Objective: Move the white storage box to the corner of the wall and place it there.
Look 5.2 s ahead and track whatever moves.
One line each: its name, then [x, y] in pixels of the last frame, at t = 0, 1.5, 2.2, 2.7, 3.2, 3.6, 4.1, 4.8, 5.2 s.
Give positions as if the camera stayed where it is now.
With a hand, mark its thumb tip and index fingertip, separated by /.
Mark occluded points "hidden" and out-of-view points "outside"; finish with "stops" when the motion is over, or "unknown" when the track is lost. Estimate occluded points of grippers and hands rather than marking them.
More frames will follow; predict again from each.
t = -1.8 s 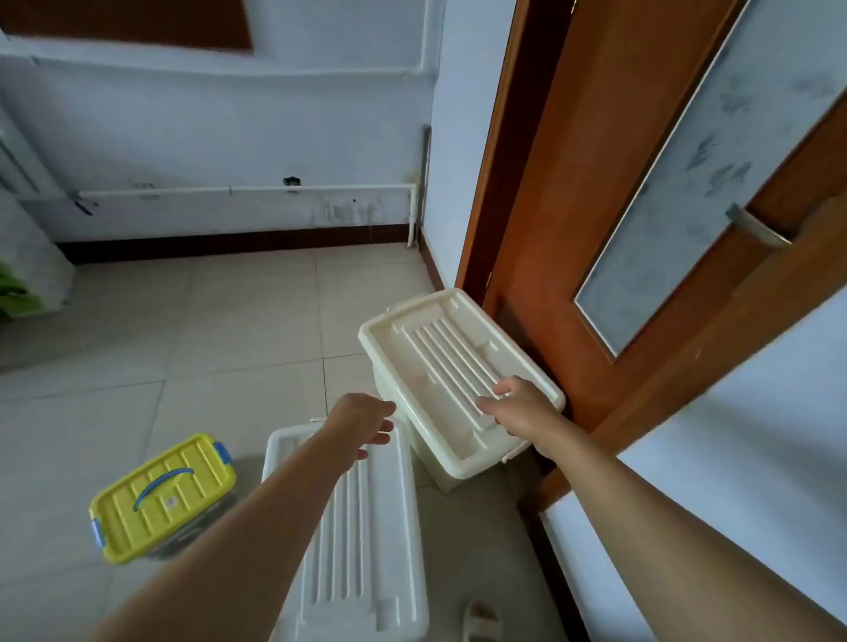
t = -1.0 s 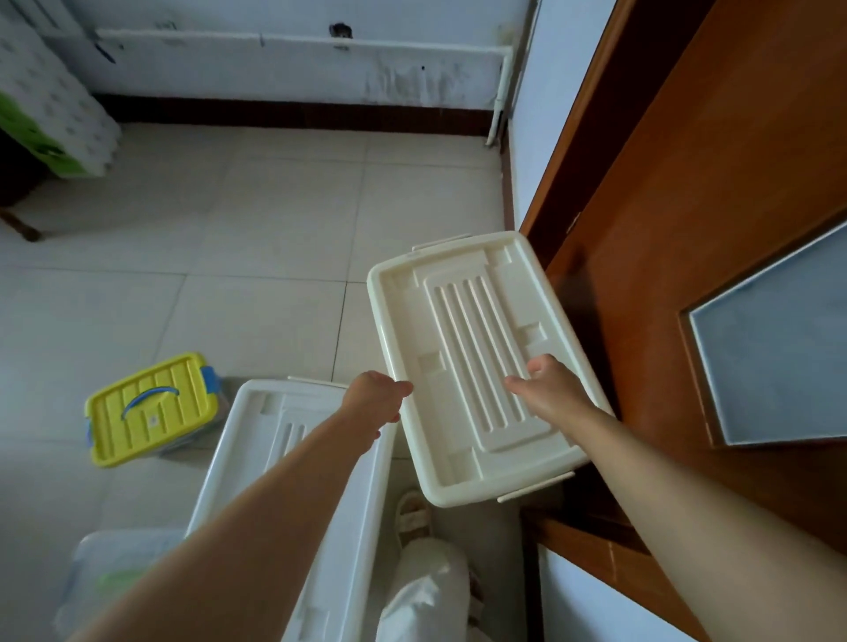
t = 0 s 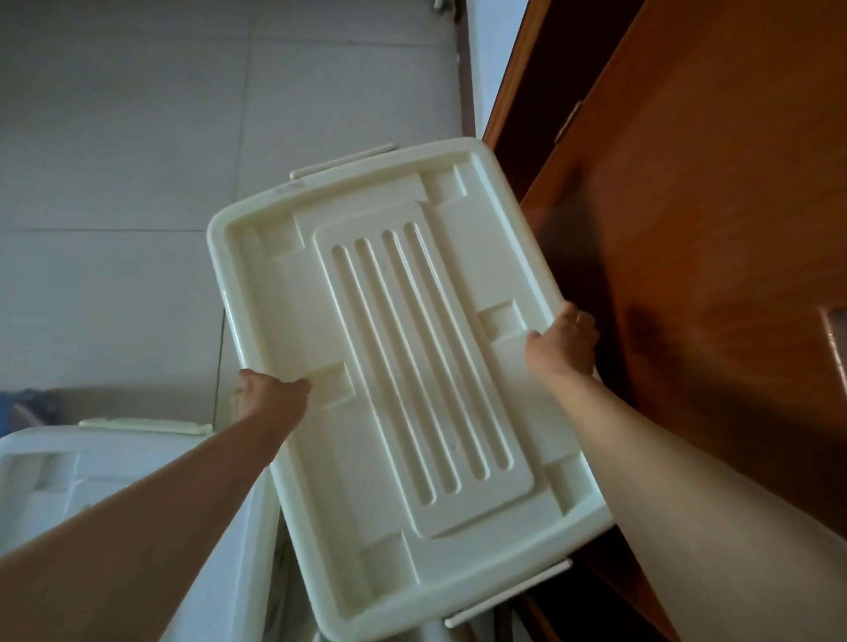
cream storage box with ribbed lid: [420, 367] [416, 354] [356, 183] [302, 15] outside outside outside outside outside
left hand: [302, 378]/[251, 379] [253, 354]/[244, 368] [114, 169]/[117, 190] [42, 10]/[44, 48] outside outside outside outside outside
right hand: [538, 332]/[568, 308] [551, 277]/[575, 283] [555, 58]/[587, 78] outside outside outside outside outside outside

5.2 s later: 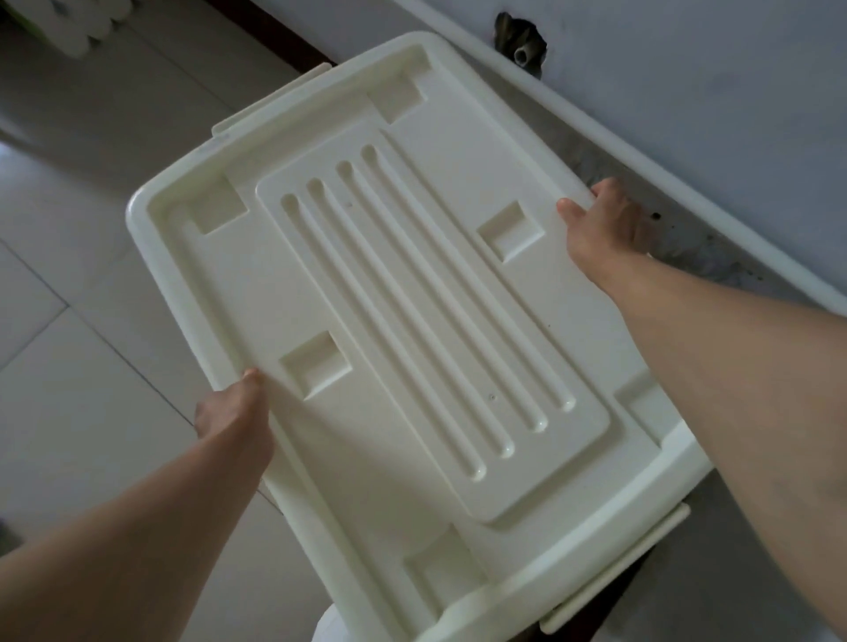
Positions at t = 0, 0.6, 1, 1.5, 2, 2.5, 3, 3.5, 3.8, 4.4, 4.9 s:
cream storage box with ribbed lid: [426, 314] [443, 320] [448, 323] [447, 322] [436, 317] [436, 317] [436, 317] [436, 317] [445, 311] [453, 309] [506, 331]
left hand: [249, 369]/[238, 399] [290, 382]/[280, 413] [305, 395]/[298, 422] [305, 394]/[297, 415] [333, 391]/[272, 407] [310, 380]/[259, 359] [232, 386]/[237, 305] [241, 412]/[280, 336] [241, 388]/[286, 349] [269, 344]/[302, 345] [317, 385]/[361, 375]
right hand: [567, 194]/[594, 194] [563, 207]/[589, 203] [565, 214]/[591, 208] [570, 216]/[596, 205] [573, 232]/[618, 204] [541, 299]/[597, 263] [388, 398]/[462, 373] [317, 466]/[385, 419] [304, 460]/[344, 422] [327, 460]/[329, 443] [418, 511]/[405, 482]

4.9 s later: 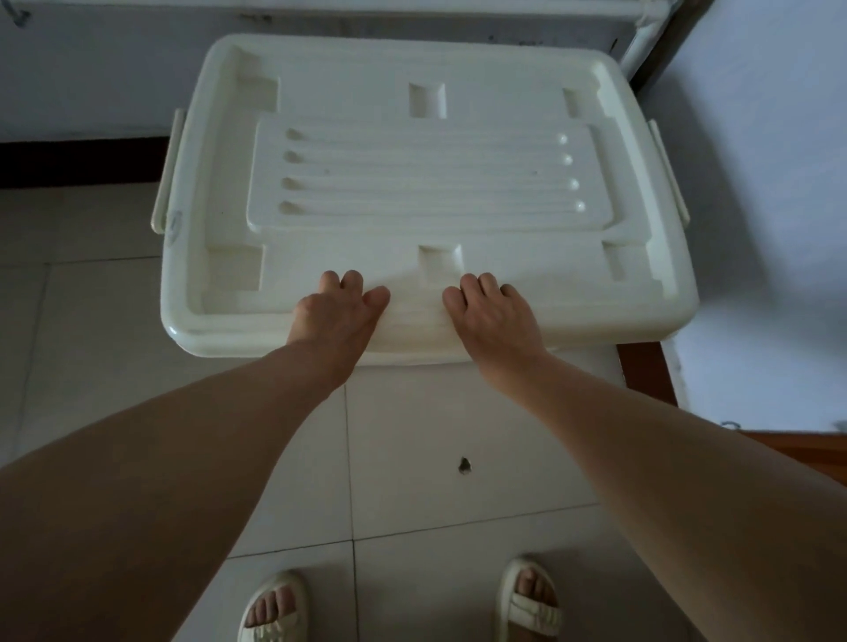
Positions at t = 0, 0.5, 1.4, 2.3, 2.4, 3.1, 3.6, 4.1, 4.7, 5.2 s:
cream storage box with ribbed lid: [431, 180] [452, 191] [432, 190] [423, 190] [420, 184] [428, 182] [437, 183] [448, 181] [448, 181] [450, 194]
left hand: [334, 335]/[361, 293] [368, 347]/[392, 311] [479, 356]/[474, 306] [461, 350]/[474, 310] [462, 345]/[473, 305] [470, 336]/[487, 297] [424, 359]/[432, 293] [385, 340]/[404, 307] [414, 343]/[399, 297] [432, 311]/[454, 233]
right hand: [500, 317]/[470, 324] [537, 338]/[501, 335] [652, 295]/[688, 270] [674, 276]/[685, 290] [676, 265]/[688, 280] [681, 258]/[689, 273] [584, 331]/[610, 272] [568, 312]/[549, 322] [562, 324]/[533, 293] [642, 297]/[576, 231]

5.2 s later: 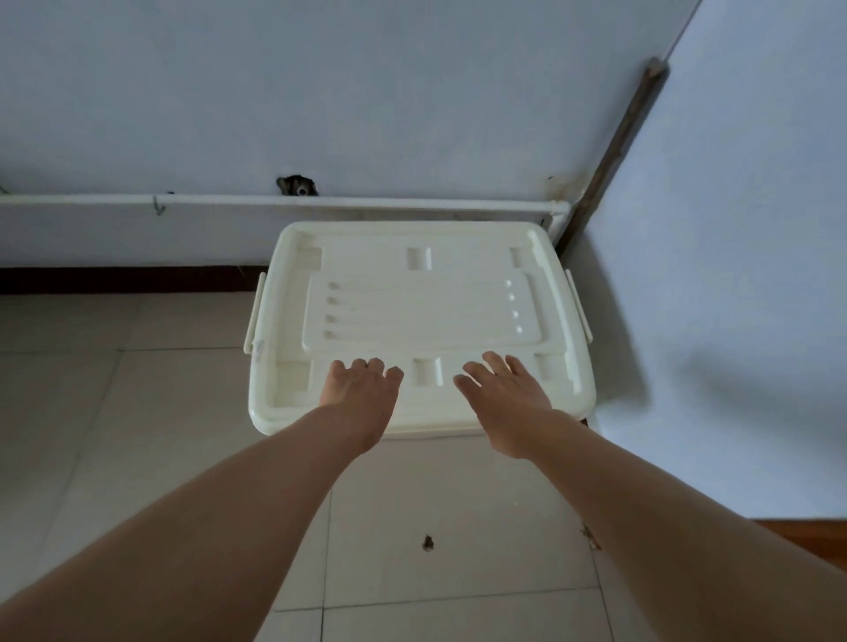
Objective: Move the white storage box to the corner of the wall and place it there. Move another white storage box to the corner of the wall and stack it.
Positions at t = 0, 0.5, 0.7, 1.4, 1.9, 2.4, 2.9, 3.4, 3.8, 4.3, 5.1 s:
left hand: [371, 408]/[389, 363] [377, 404]/[382, 360] [349, 415]/[349, 360] outside outside unknown
right hand: [490, 406]/[456, 366] [494, 411]/[455, 366] [468, 419]/[431, 377] outside/[192, 600] outside outside unknown

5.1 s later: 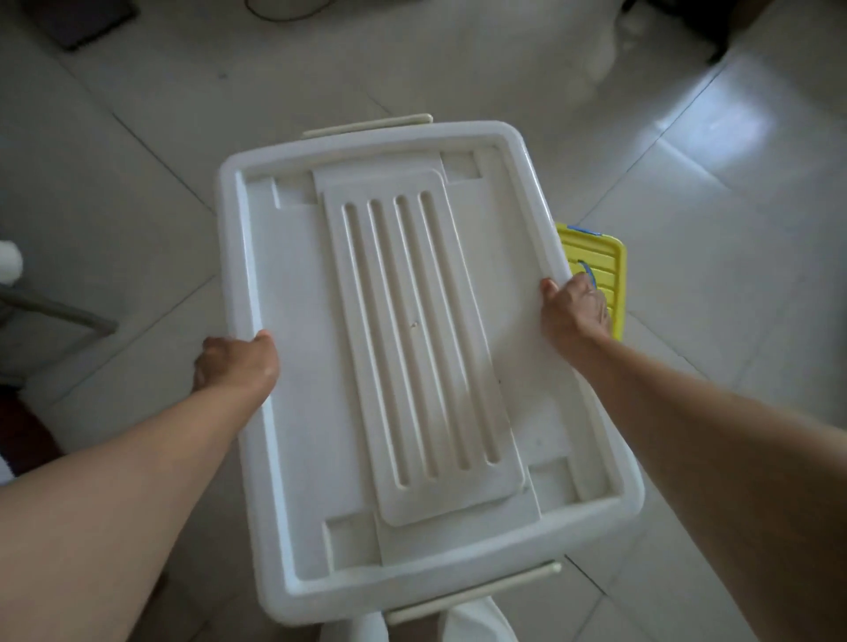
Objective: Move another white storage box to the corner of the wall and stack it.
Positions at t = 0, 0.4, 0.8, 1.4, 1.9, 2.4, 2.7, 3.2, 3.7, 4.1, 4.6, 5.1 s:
white storage box with ribbed lid: [417, 338] [515, 355] [686, 462] outside outside outside outside outside outside outside outside outside
left hand: [254, 333]/[219, 355] [363, 284]/[309, 297] [624, 345]/[534, 336] outside outside outside outside outside outside outside unknown
right hand: [552, 275]/[570, 288] [753, 357]/[760, 381] outside outside unknown

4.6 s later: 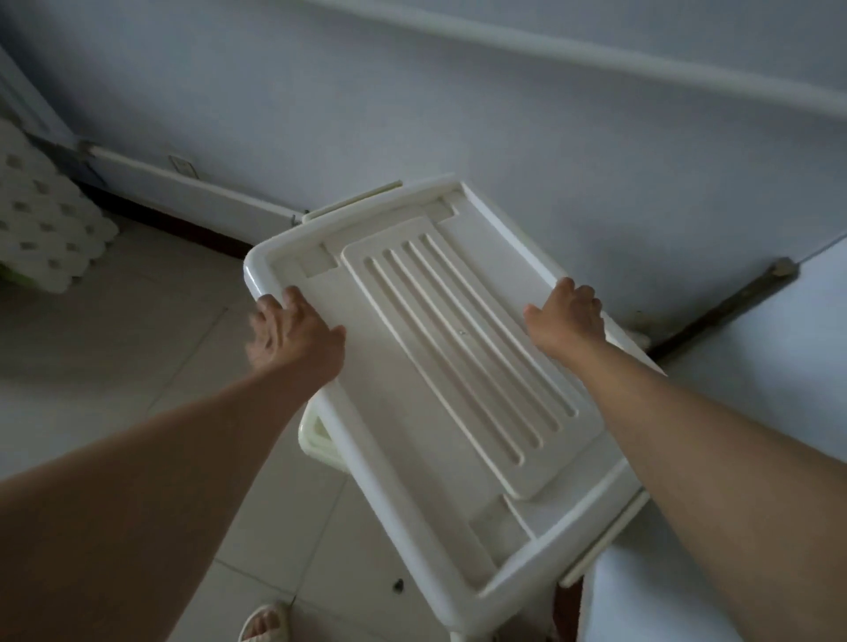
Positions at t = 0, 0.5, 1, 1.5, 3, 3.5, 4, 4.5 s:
white storage box with ribbed lid: [463, 355] [463, 355] [463, 355] [463, 355] [483, 323] [488, 335] [502, 344] [505, 344]
left hand: [340, 320]/[291, 291] [322, 290]/[292, 251] [349, 242]/[331, 208] [341, 228]/[331, 191] [356, 197]/[324, 193] [344, 242]/[313, 245] [359, 263]/[325, 260] [365, 265]/[333, 261]
right hand: [532, 302]/[567, 287] [534, 383]/[583, 381] [562, 415]/[614, 421] [540, 488]/[613, 542] [682, 406]/[717, 452] [686, 389]/[718, 422] [690, 393]/[728, 424] [693, 398]/[733, 425]

